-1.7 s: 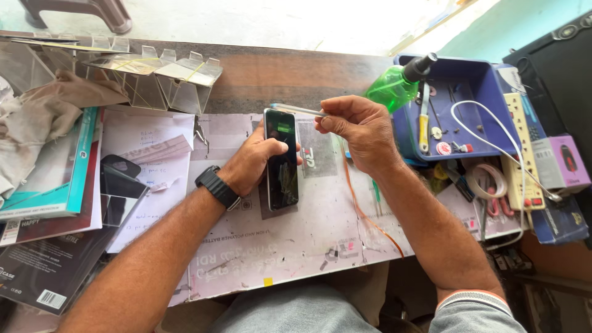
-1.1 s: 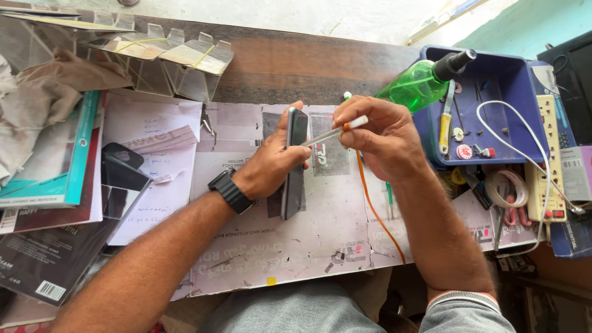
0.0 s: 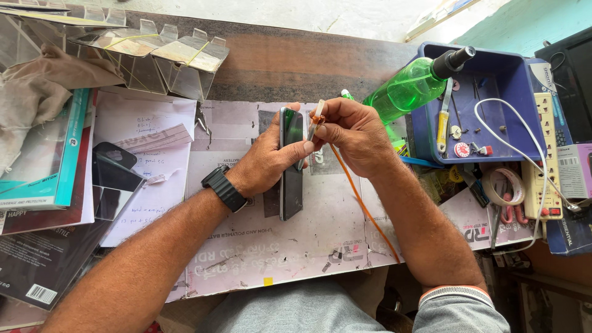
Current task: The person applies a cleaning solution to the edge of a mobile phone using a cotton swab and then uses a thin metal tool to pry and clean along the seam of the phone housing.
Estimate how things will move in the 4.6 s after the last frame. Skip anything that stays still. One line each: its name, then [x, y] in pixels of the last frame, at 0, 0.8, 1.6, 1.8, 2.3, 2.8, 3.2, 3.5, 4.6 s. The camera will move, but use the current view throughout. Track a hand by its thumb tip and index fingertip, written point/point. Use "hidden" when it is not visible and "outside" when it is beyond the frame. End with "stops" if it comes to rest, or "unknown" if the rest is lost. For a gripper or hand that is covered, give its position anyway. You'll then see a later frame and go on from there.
thin metal tool with orange cord: [314, 125] [317, 140] [336, 137] [343, 135] [323, 135] [321, 138] [316, 139] stops
left hand: [311, 145]/[297, 106] [307, 146]/[296, 108] [306, 153]/[288, 102] [318, 167]/[293, 99] [324, 171]/[296, 111] [326, 168]/[299, 114] [326, 167]/[299, 118] [329, 167]/[295, 110] [327, 163]/[302, 130]
right hand: [321, 128]/[315, 114] [334, 146]/[316, 131] [338, 142]/[337, 131] [344, 134]/[346, 120] [317, 140]/[319, 128] [316, 140]/[319, 131] [315, 142]/[316, 130] [315, 143]/[318, 134] [318, 141]/[320, 135]

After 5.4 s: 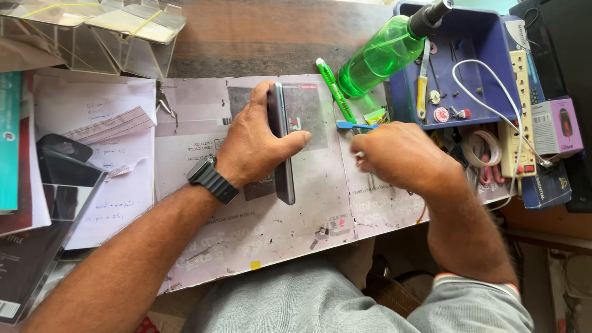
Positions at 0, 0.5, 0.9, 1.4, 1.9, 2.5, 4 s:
black smartphone: [281, 143] [265, 135] [268, 145] stops
thin metal tool with orange cord: [361, 155] [379, 156] [367, 139] [368, 135] [323, 113] [318, 121] [322, 101]
left hand: [304, 136]/[277, 87] [259, 116]/[253, 63] [278, 125]/[265, 79] [284, 118]/[264, 82] [286, 119]/[267, 85] [287, 119]/[269, 82] [294, 123]/[270, 83]
right hand: [358, 166]/[362, 156] [270, 165]/[277, 100] [351, 137]/[354, 126] [374, 138]/[373, 131] [341, 106]/[338, 95] [325, 107]/[328, 65] [330, 88]/[339, 74]

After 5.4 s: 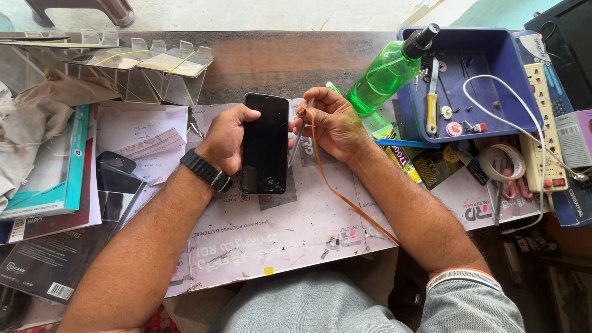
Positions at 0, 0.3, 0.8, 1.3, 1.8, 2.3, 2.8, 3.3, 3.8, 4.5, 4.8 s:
black smartphone: [265, 143] [268, 147] [278, 150] [283, 154] stops
thin metal tool with orange cord: [300, 133] [301, 130] [320, 108] [307, 116] [304, 114] [299, 118] [298, 119] [299, 119] [301, 118] [301, 114] [295, 119]
left hand: [255, 111]/[286, 115] [270, 139]/[280, 106] [293, 152]/[281, 97] [300, 151]/[278, 97] [301, 151]/[282, 100] [304, 153]/[283, 99] [306, 153]/[283, 99] [307, 153]/[285, 99] [309, 151]/[289, 101] [309, 151]/[286, 102] [310, 151]/[290, 107]
right hand: [312, 109]/[306, 96] [313, 107]/[311, 94] [322, 109]/[324, 85] [309, 118]/[308, 99] [306, 117]/[306, 100] [302, 122]/[301, 111] [300, 121]/[300, 112] [301, 121]/[302, 109] [303, 118]/[304, 107] [305, 115]/[307, 105] [297, 117]/[299, 110]

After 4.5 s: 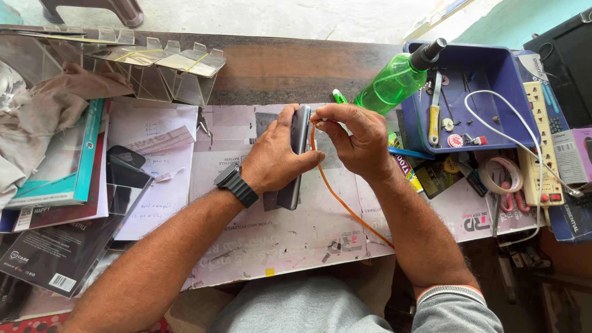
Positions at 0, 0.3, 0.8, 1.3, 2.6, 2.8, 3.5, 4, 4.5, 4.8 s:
black smartphone: [295, 156] [295, 157] [283, 152] [274, 148] [298, 140] [298, 145] stops
thin metal tool with orange cord: [314, 120] [309, 125] [323, 119] [345, 134] hidden hidden hidden hidden hidden hidden
left hand: [319, 158]/[298, 108] [320, 157]/[301, 113] [306, 152]/[297, 102] [283, 141]/[294, 110] [271, 109]/[277, 104] [271, 112]/[275, 108] [260, 107]/[275, 110] [270, 109]/[273, 117] stops
right hand: [318, 121]/[321, 112] [310, 124]/[313, 117] [342, 98]/[342, 83] [349, 146]/[341, 132] [300, 140]/[296, 119] [298, 148]/[295, 125] [302, 146]/[295, 122] [301, 144]/[297, 123] stops

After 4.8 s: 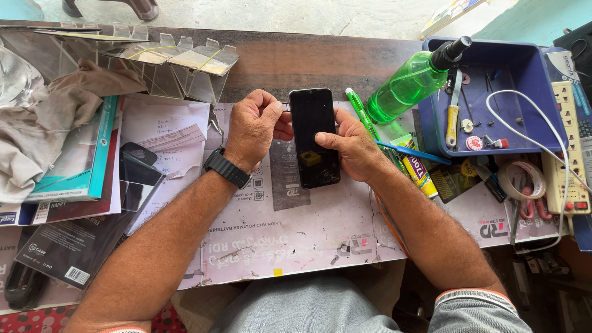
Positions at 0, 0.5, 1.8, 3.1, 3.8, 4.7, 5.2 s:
small SIM card tray: [285, 107] [284, 108] [252, 114] hidden hidden hidden hidden
left hand: [280, 101]/[281, 110] [279, 103]/[280, 110] [236, 112]/[229, 108] [289, 116]/[302, 97] [283, 122]/[297, 100] [276, 133]/[296, 108] [275, 133]/[295, 112]
right hand: [317, 137]/[312, 113] [318, 137]/[313, 115] [317, 134]/[315, 117] [315, 171]/[316, 102] [311, 171]/[312, 106] stops

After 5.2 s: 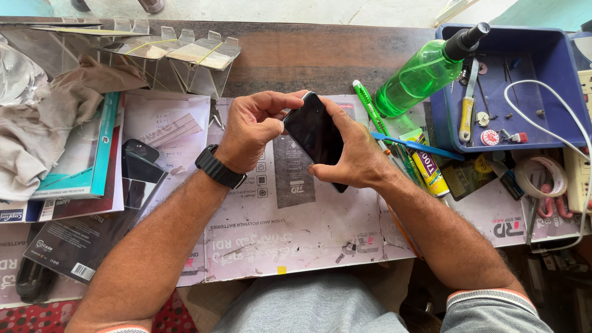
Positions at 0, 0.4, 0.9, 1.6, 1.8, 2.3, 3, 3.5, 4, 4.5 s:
black smartphone: [318, 140] [316, 142] [316, 139] [317, 136] [318, 136] [324, 126] [324, 132] [325, 135] [320, 150] [319, 142]
left hand: [278, 127]/[298, 105] [285, 122]/[297, 104] [286, 127]/[300, 98] [295, 135]/[301, 90] [297, 135]/[302, 91] [285, 132]/[303, 104] [285, 143]/[302, 92] [286, 142]/[310, 99] [288, 138]/[301, 129] [283, 135]/[297, 128]
right hand: [315, 169]/[317, 97] [313, 171]/[315, 98] [310, 167]/[316, 97] [308, 163]/[318, 95] [309, 163]/[319, 95] [322, 161]/[324, 86] [332, 155]/[320, 91] [333, 155]/[319, 95] [331, 161]/[308, 116] [329, 148]/[321, 109]

